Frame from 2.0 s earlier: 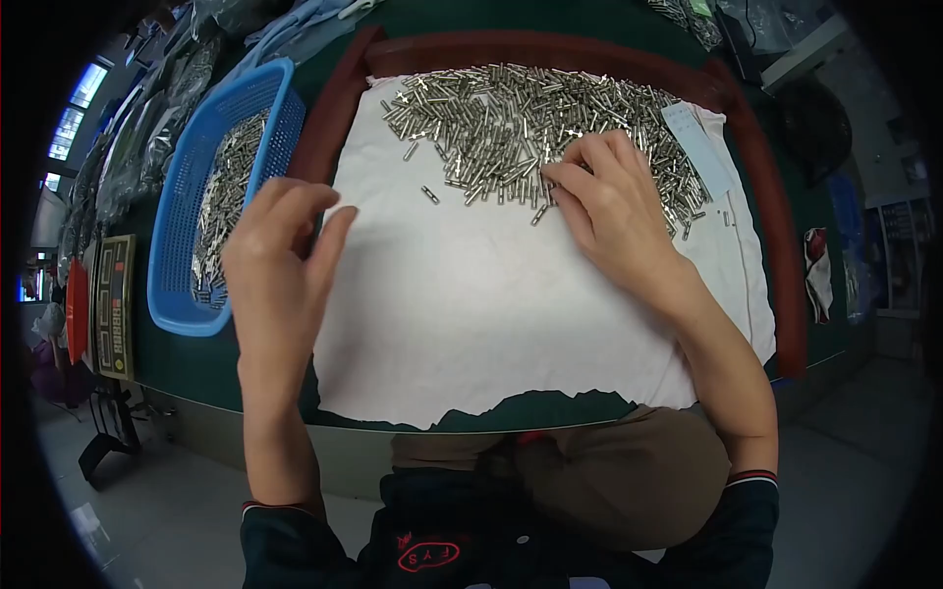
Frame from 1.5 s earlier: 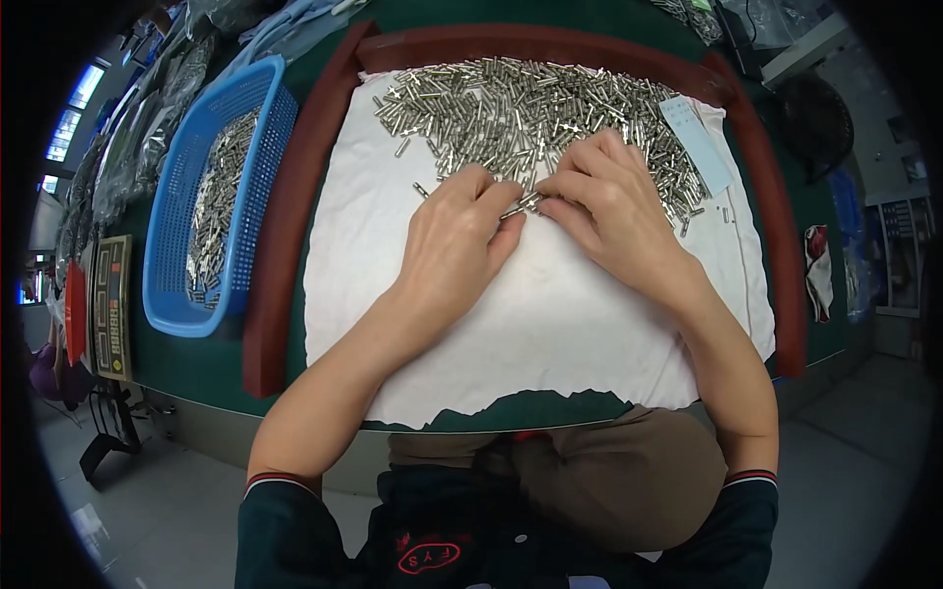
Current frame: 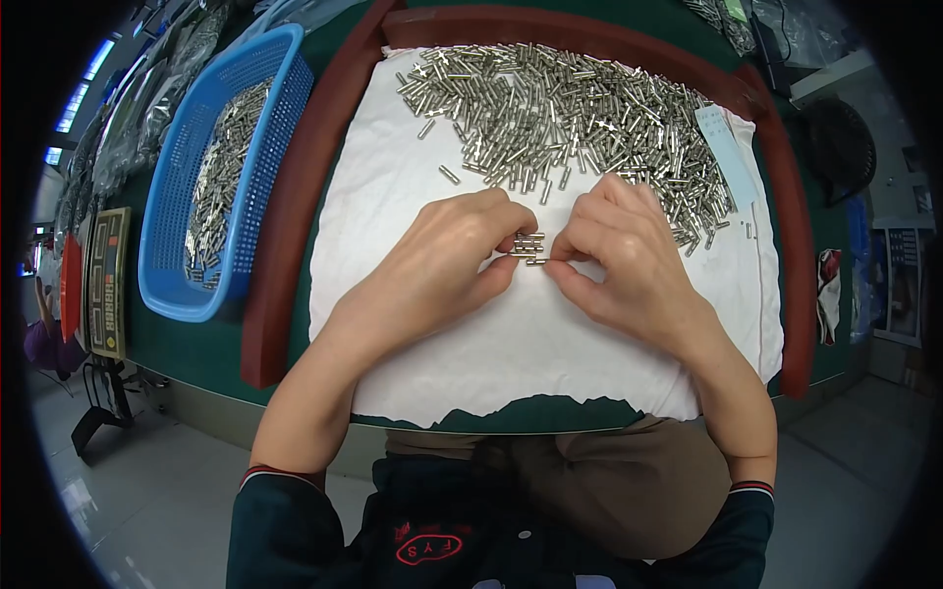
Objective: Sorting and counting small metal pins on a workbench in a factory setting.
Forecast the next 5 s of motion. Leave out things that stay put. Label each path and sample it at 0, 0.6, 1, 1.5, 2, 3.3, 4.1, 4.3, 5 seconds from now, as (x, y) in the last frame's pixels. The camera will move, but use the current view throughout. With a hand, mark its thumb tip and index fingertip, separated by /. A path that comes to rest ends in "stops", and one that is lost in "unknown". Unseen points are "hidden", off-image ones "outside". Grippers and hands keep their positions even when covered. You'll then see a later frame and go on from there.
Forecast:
small bunch of metal pins: (529, 247) (531, 248) (530, 250) (529, 265) (528, 274) (527, 273) (528, 262) (527, 258) (534, 250)
left hand: (499, 260)/(521, 234) (497, 246)/(509, 230) (495, 243)/(510, 228) (494, 254)/(507, 242) (493, 263)/(504, 255) (474, 241)/(479, 231) (500, 279)/(501, 243) (499, 270)/(503, 245) (499, 264)/(507, 249)
right hand: (556, 266)/(567, 261) (558, 244)/(561, 243) (561, 249)/(555, 246) (560, 259)/(559, 259) (561, 266)/(566, 270) (538, 283)/(558, 269) (542, 281)/(548, 254) (540, 277)/(552, 263) (547, 262)/(552, 259)

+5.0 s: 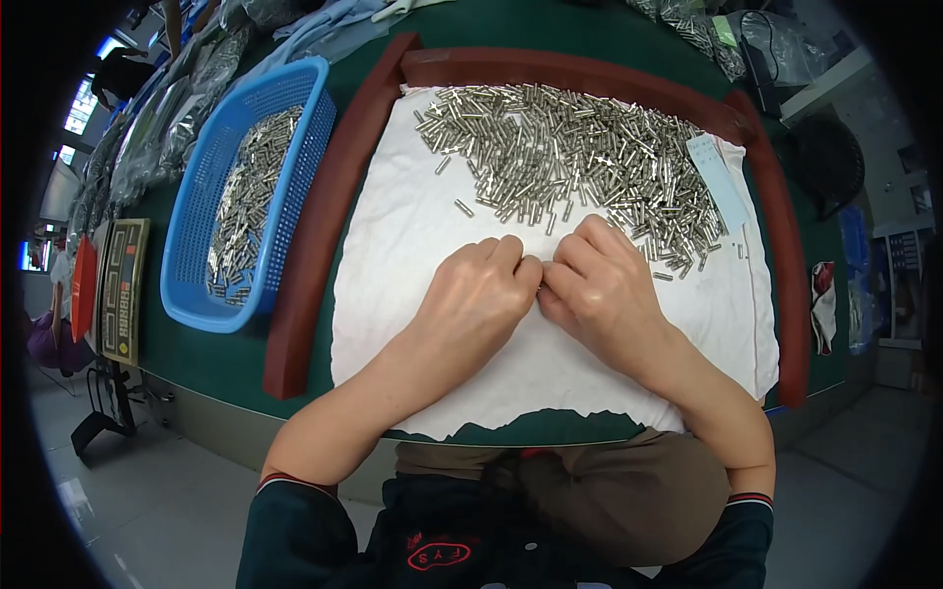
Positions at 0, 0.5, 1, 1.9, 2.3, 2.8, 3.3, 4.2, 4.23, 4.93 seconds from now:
small bunch of metal pins: (539, 277) (547, 279) (548, 270) (441, 225) hidden hidden hidden hidden hidden hidden
small bunch of metal pins: hidden hidden hidden hidden hidden hidden (546, 220) (529, 265) (531, 265) (538, 266)
left hand: (507, 290)/(515, 276) (511, 294)/(523, 274) (512, 286)/(517, 277) (417, 241)/(424, 215) (189, 255)/(177, 235) (529, 244)/(517, 223) (527, 232)/(532, 209) (508, 258)/(530, 244) (507, 259)/(529, 245) (503, 267)/(510, 249)
right hand: (551, 288)/(556, 284) (553, 288)/(557, 283) (553, 275)/(559, 272) (601, 229)/(595, 212) (582, 255)/(586, 253) (567, 229)/(567, 210) (558, 228)/(556, 218) (535, 287)/(545, 273) (538, 285)/(549, 272) (574, 270)/(575, 265)

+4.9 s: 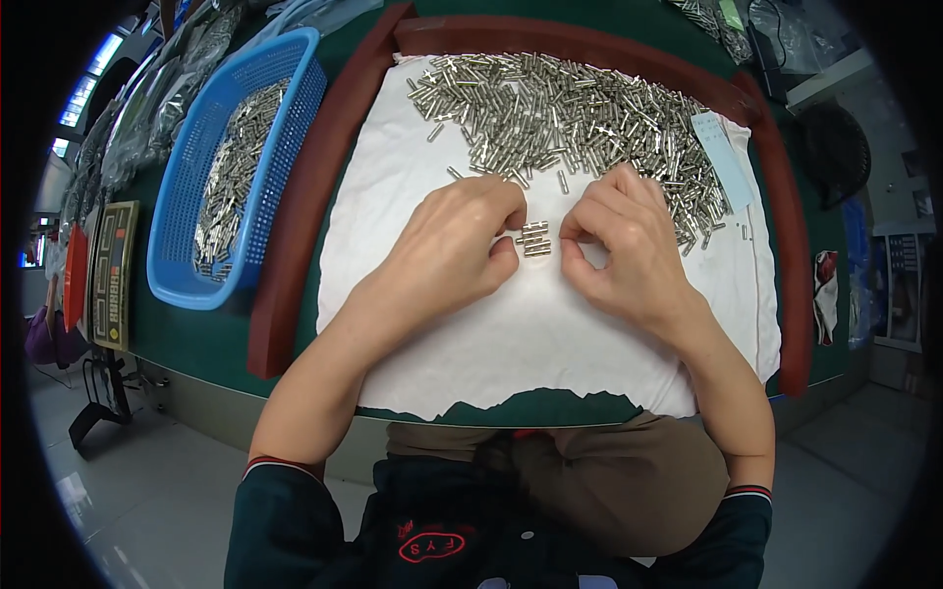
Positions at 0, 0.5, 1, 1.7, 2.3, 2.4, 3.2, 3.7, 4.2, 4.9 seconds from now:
left hand: (498, 239)/(505, 221) (505, 234)/(506, 218) (503, 237)/(515, 227) (498, 242)/(511, 230) (483, 222)/(494, 216) (481, 219)/(492, 211) stops
right hand: (573, 243)/(574, 239) (577, 245)/(564, 231) (576, 251)/(557, 238) (580, 255)/(557, 244) (566, 288)/(581, 274) (568, 295)/(585, 284) (564, 280)/(541, 257) (565, 280)/(541, 257) (560, 266)/(541, 239) (568, 245)/(542, 226)

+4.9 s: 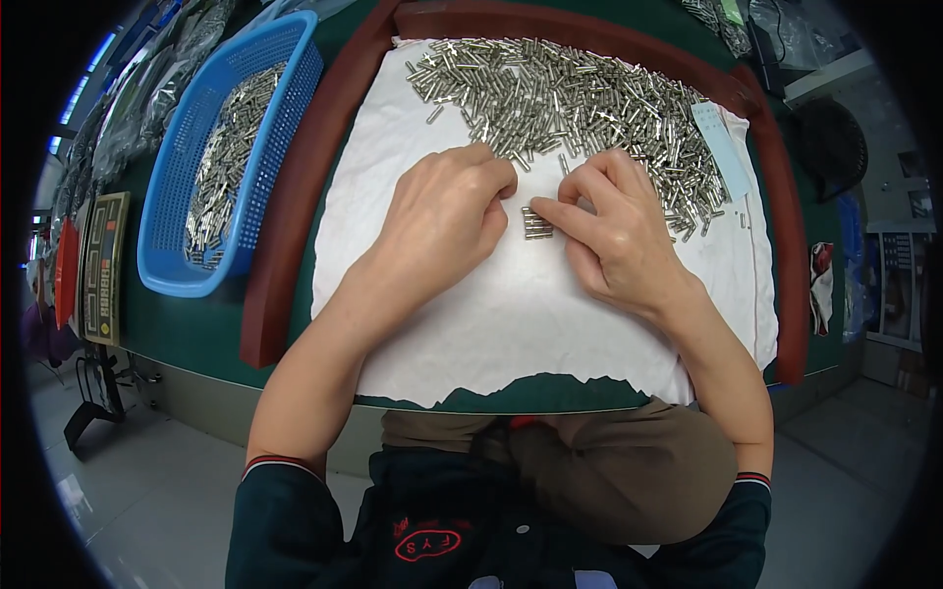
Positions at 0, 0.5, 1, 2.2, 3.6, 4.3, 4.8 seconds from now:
small bunch of metal pins: (536, 222) (539, 229) hidden (543, 228) (461, 168) hidden hidden
left hand: (481, 200)/(490, 192) (488, 207)/(495, 192) (513, 240)/(518, 223) (509, 243)/(514, 226) (426, 179)/(434, 163) (444, 168)/(450, 149) (460, 165)/(464, 151)
right hand: (568, 229)/(543, 210) (569, 234)/(562, 213) (554, 238)/(559, 229) (551, 235)/(557, 235) (561, 209)/(560, 181) (526, 174)/(530, 170) (517, 186)/(518, 171)

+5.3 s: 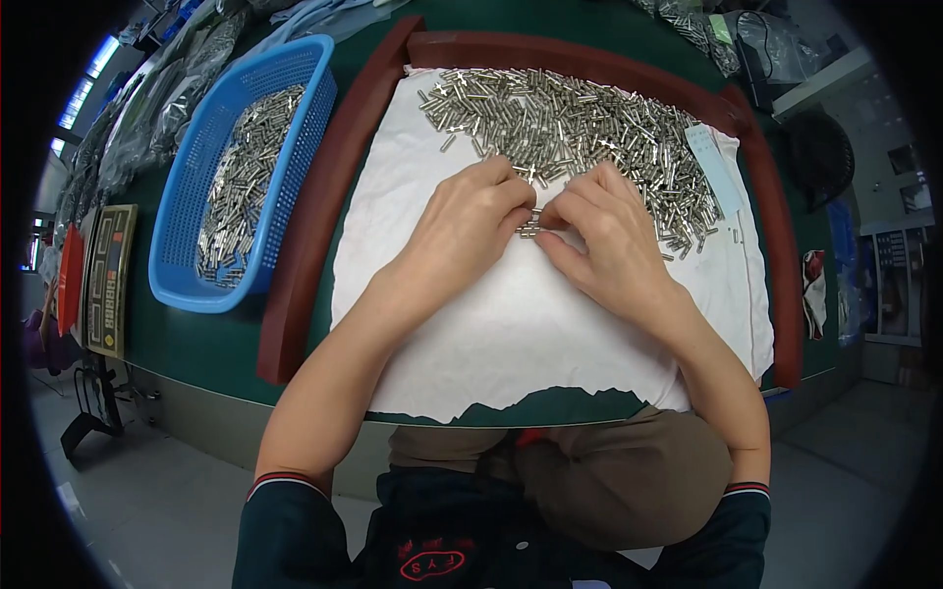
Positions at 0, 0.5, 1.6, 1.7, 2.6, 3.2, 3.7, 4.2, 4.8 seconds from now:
small bunch of metal pins: (529, 225) (538, 233) (538, 239) (538, 243) (540, 254) (538, 250) (538, 248) (538, 243) (538, 235)
left hand: (514, 215)/(519, 202) (506, 230)/(508, 222) (508, 235)/(519, 221) (506, 237)/(518, 226) (502, 241)/(514, 234) (497, 233)/(505, 227) (497, 230)/(505, 224) unknown
right hand: (543, 238)/(552, 227) (564, 235)/(567, 230) (559, 234)/(555, 228) (560, 240)/(550, 230) (562, 248)/(555, 242) (568, 250)/(554, 246) (568, 258)/(546, 246) (547, 264)/(552, 214) (568, 225)/(567, 219)

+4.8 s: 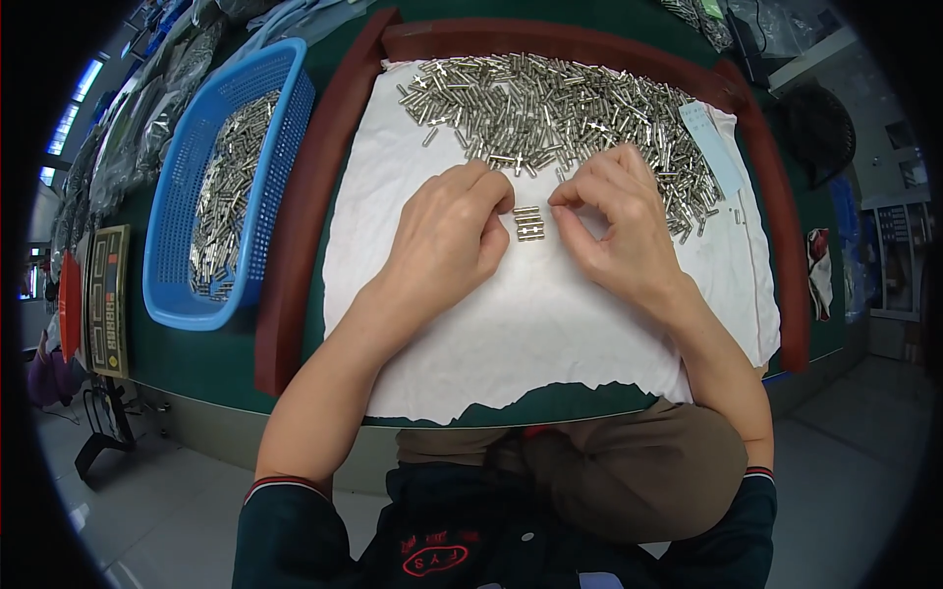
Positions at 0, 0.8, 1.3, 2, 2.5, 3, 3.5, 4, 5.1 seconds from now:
small bunch of metal pins: (529, 224) (531, 225) hidden hidden (544, 240) (405, 191) hidden hidden hidden
small bunch of metal pins: hidden hidden hidden hidden hidden hidden hidden (526, 163) (527, 225)
left hand: (481, 217)/(490, 208) (506, 241)/(508, 220) (506, 239)/(508, 229) (497, 259)/(507, 245) (503, 260)/(509, 243) (376, 207)/(384, 189) (235, 199)/(234, 160) (523, 175)/(510, 157) (485, 230)/(485, 223)
right hand: (560, 212)/(558, 205) (538, 237)/(543, 227) (540, 236)/(549, 231) (540, 243)/(550, 237) (546, 248)/(551, 239) (594, 180)/(583, 162) (576, 187)/(564, 175) (539, 165)/(541, 151) (558, 223)/(556, 220)

